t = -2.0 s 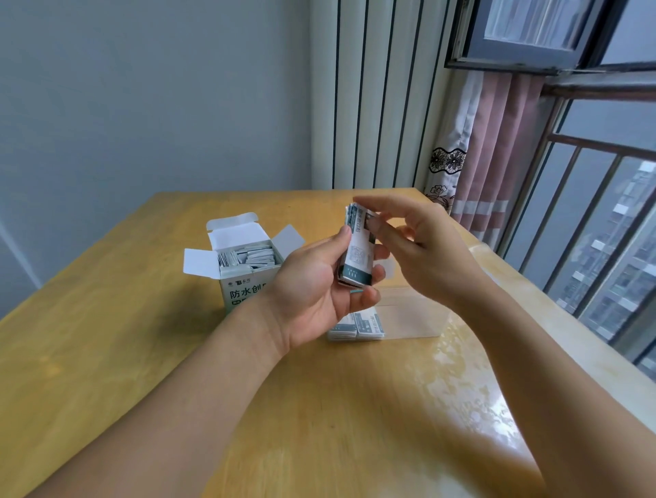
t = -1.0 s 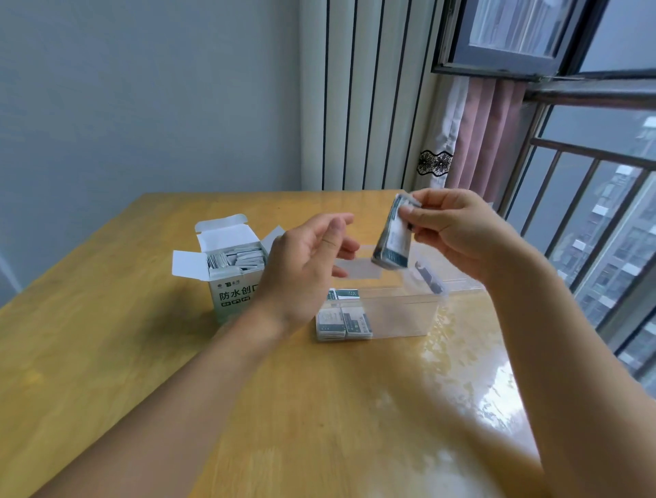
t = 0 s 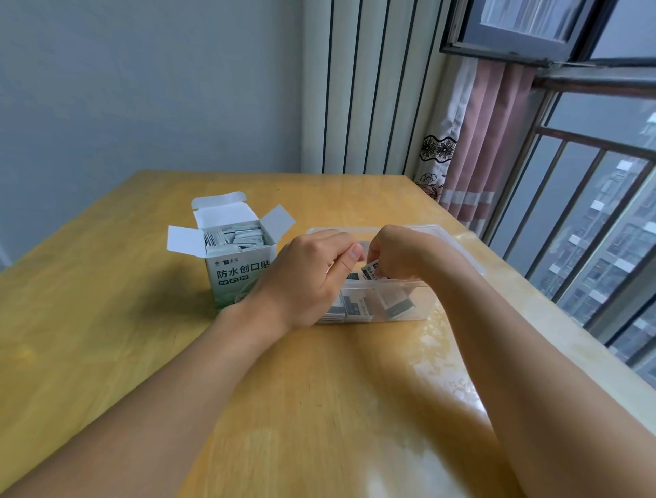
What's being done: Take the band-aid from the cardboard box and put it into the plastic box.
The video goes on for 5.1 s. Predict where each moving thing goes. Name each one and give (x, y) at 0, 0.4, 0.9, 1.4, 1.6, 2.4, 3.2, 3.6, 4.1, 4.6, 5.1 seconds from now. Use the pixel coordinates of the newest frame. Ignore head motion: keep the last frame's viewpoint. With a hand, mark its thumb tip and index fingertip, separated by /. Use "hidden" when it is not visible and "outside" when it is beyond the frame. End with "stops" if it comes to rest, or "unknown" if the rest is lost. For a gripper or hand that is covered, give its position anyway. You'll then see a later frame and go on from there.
stack of wrapped band-aids: (387, 291) (387, 296) (379, 302) stops
stack of wrapped band-aids: hidden hidden hidden hidden hidden hidden hidden (254, 217) (316, 167) (336, 200) (338, 212)
left hand: (354, 244)/(359, 261) (356, 246)/(359, 264) (349, 241)/(356, 256) (349, 240)/(358, 254) (346, 230)/(356, 243) (218, 237)/(226, 230) (223, 233)/(234, 228) (223, 219)/(234, 222) (335, 205)/(319, 183) (353, 172)/(387, 197) (328, 149)/(381, 217)
right hand: (381, 266)/(374, 262) (380, 270)/(375, 264) (379, 274)/(374, 271) (377, 274)/(365, 269) (374, 267)/(367, 256) (254, 241)/(248, 242) (252, 243)/(243, 234) (269, 194)/(256, 187) (334, 147)/(325, 133) (344, 166)/(328, 172) (344, 180)/(326, 172)

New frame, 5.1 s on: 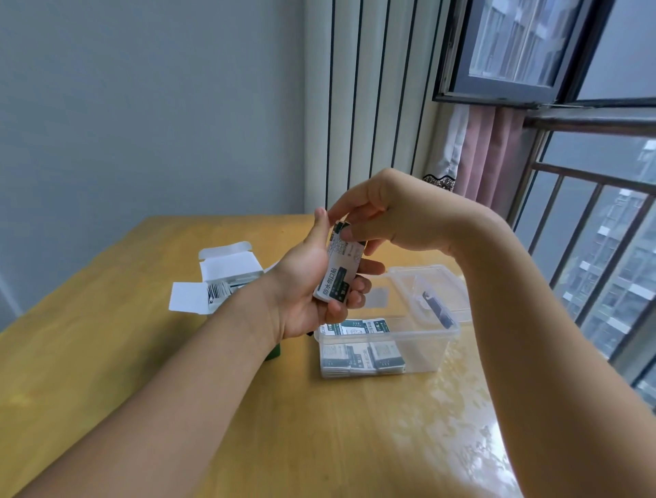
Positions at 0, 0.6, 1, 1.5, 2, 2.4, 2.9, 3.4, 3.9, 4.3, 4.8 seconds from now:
stack of wrapped band-aids: (340, 264) (348, 245) (322, 237) (344, 262) (346, 267) (411, 261) (413, 319) (414, 324) (411, 339) (411, 347) (411, 349)
left hand: (328, 204)/(383, 269) (330, 193)/(359, 249) (314, 215)/(345, 220) (358, 226)/(371, 256) (328, 226)/(368, 260) (356, 214)/(360, 243) (374, 253)/(365, 284) (382, 261)/(359, 299) (383, 263)/(360, 300) (384, 263)/(359, 299) (373, 237)/(371, 265)
right hand: (345, 233)/(328, 224) (356, 237)/(352, 238) (337, 246)/(335, 248) (347, 223)/(330, 222) (352, 234)/(332, 231) (420, 235)/(402, 237) (411, 286)/(388, 294) (412, 286)/(390, 301) (408, 300)/(391, 311) (405, 308)/(385, 309) (407, 306)/(386, 302)

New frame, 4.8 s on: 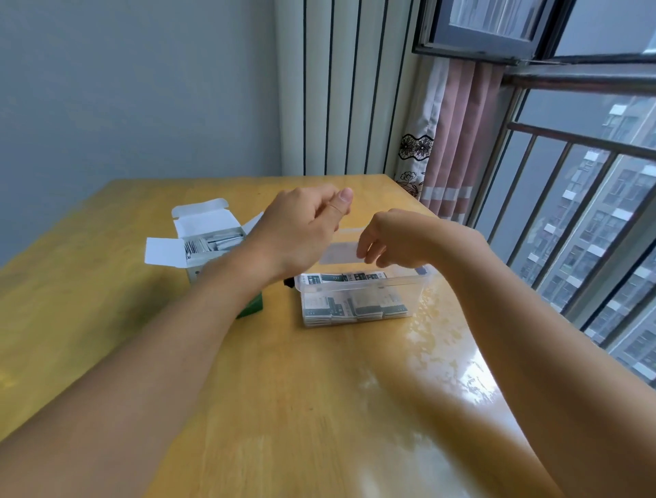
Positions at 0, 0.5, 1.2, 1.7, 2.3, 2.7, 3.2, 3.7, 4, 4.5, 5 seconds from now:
stack of wrapped band-aids: hidden hidden (230, 237) (236, 171) (295, 185) (298, 198) (292, 189) (300, 193) (342, 216) (326, 278) (315, 294)
left hand: (349, 185)/(348, 215) (189, 228)/(205, 221) (196, 235)/(209, 238) (260, 172)/(250, 149) (281, 136)/(325, 188) (288, 166)/(327, 202) (287, 168)/(327, 179) (281, 169)/(313, 197) (305, 163)/(317, 184) (316, 248)/(316, 264) (315, 248)/(313, 270)
right hand: (384, 258)/(363, 255) (229, 236)/(223, 233) (228, 225)/(232, 227) (260, 141)/(248, 141) (318, 166)/(316, 169) (319, 175)/(316, 181) (292, 193)/(290, 167) (308, 175)/(303, 185) (351, 193)/(342, 199) (326, 252)/(322, 257) (317, 270)/(313, 269)

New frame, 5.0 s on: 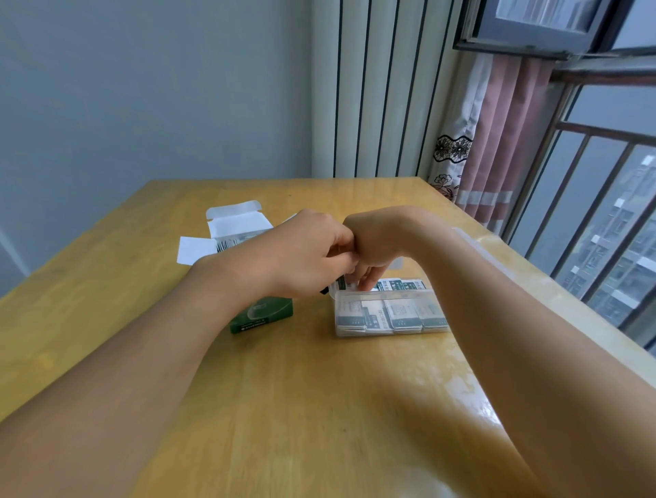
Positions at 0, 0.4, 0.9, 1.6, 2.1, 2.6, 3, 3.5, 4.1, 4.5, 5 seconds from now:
stack of wrapped band-aids: hidden hidden hidden hidden hidden (283, 193) (311, 181) (313, 180) (320, 193) (322, 189) (391, 247)
left hand: (352, 254)/(349, 278) (353, 233)/(348, 266) (355, 217)/(349, 250) (236, 256)/(231, 247) (236, 253)/(237, 246) (280, 184)/(294, 192) (321, 170)/(330, 173) (307, 134)/(367, 178) (302, 149)/(360, 190) (300, 147)/(349, 193) (360, 215)/(364, 235)
right hand: (351, 277)/(347, 276) (346, 281)/(343, 272) (350, 276)/(335, 267) (274, 246)/(266, 245) (269, 245)/(263, 249) (295, 159)/(293, 152) (323, 147)/(319, 133) (335, 139)/(312, 131) (328, 147)/(319, 158) (325, 154)/(318, 163) (393, 222)/(385, 230)

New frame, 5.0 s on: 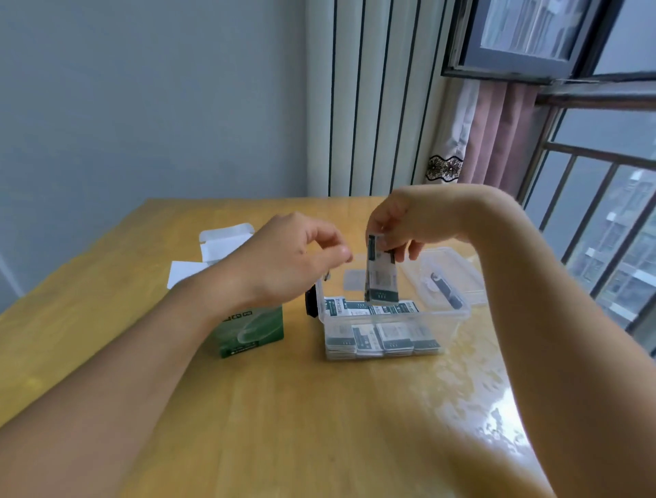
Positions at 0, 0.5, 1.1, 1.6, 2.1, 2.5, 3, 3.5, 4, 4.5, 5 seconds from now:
stack of wrapped band-aids: (381, 270) (368, 309) (366, 325) (368, 325) (370, 332) stops
left hand: (349, 241)/(353, 260) (349, 272)/(357, 295) (347, 268)/(350, 294) (344, 257)/(353, 283) (316, 216)/(332, 245) (332, 234)/(346, 262) (336, 236)/(347, 265) (336, 236)/(347, 264) (337, 236)/(349, 267) (342, 243)/(350, 272) (342, 244)/(351, 273)
right hand: (383, 245)/(375, 253) (365, 284)/(358, 290) (362, 296)/(358, 297) (364, 304)/(362, 300) (350, 313)/(353, 298) (345, 312)/(354, 291) (339, 309)/(347, 295) (336, 309)/(344, 294) (328, 308)/(341, 294) (361, 321)/(356, 297) (393, 312)/(380, 293)

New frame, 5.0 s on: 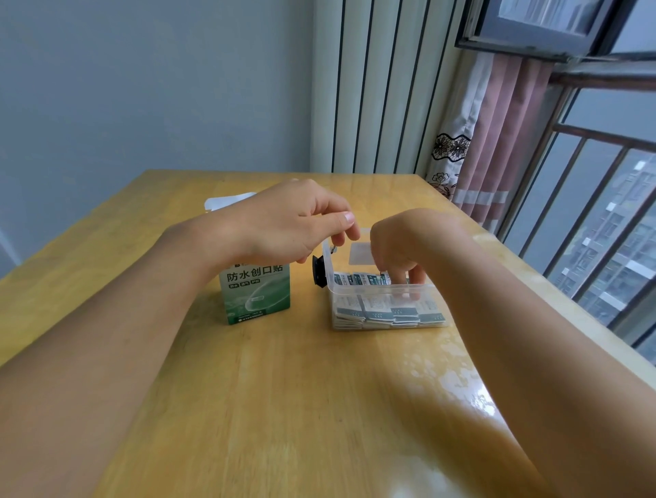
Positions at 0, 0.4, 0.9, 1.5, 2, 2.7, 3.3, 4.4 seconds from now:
green and white cardboard band-aid box: (255, 289) (255, 289) (255, 289) (244, 266) (251, 268) (255, 270) (257, 271) (261, 272)
left hand: (354, 211)/(361, 241) (354, 211)/(360, 239) (249, 191)/(239, 188) (264, 220)/(251, 236) (263, 217)/(253, 239) stops
right hand: (398, 284)/(385, 267) (399, 285)/(384, 269) (285, 213)/(268, 211) (283, 248)/(279, 241) (287, 245)/(279, 249) (273, 246)/(270, 242) (273, 244)/(262, 237) (285, 246)/(274, 246)

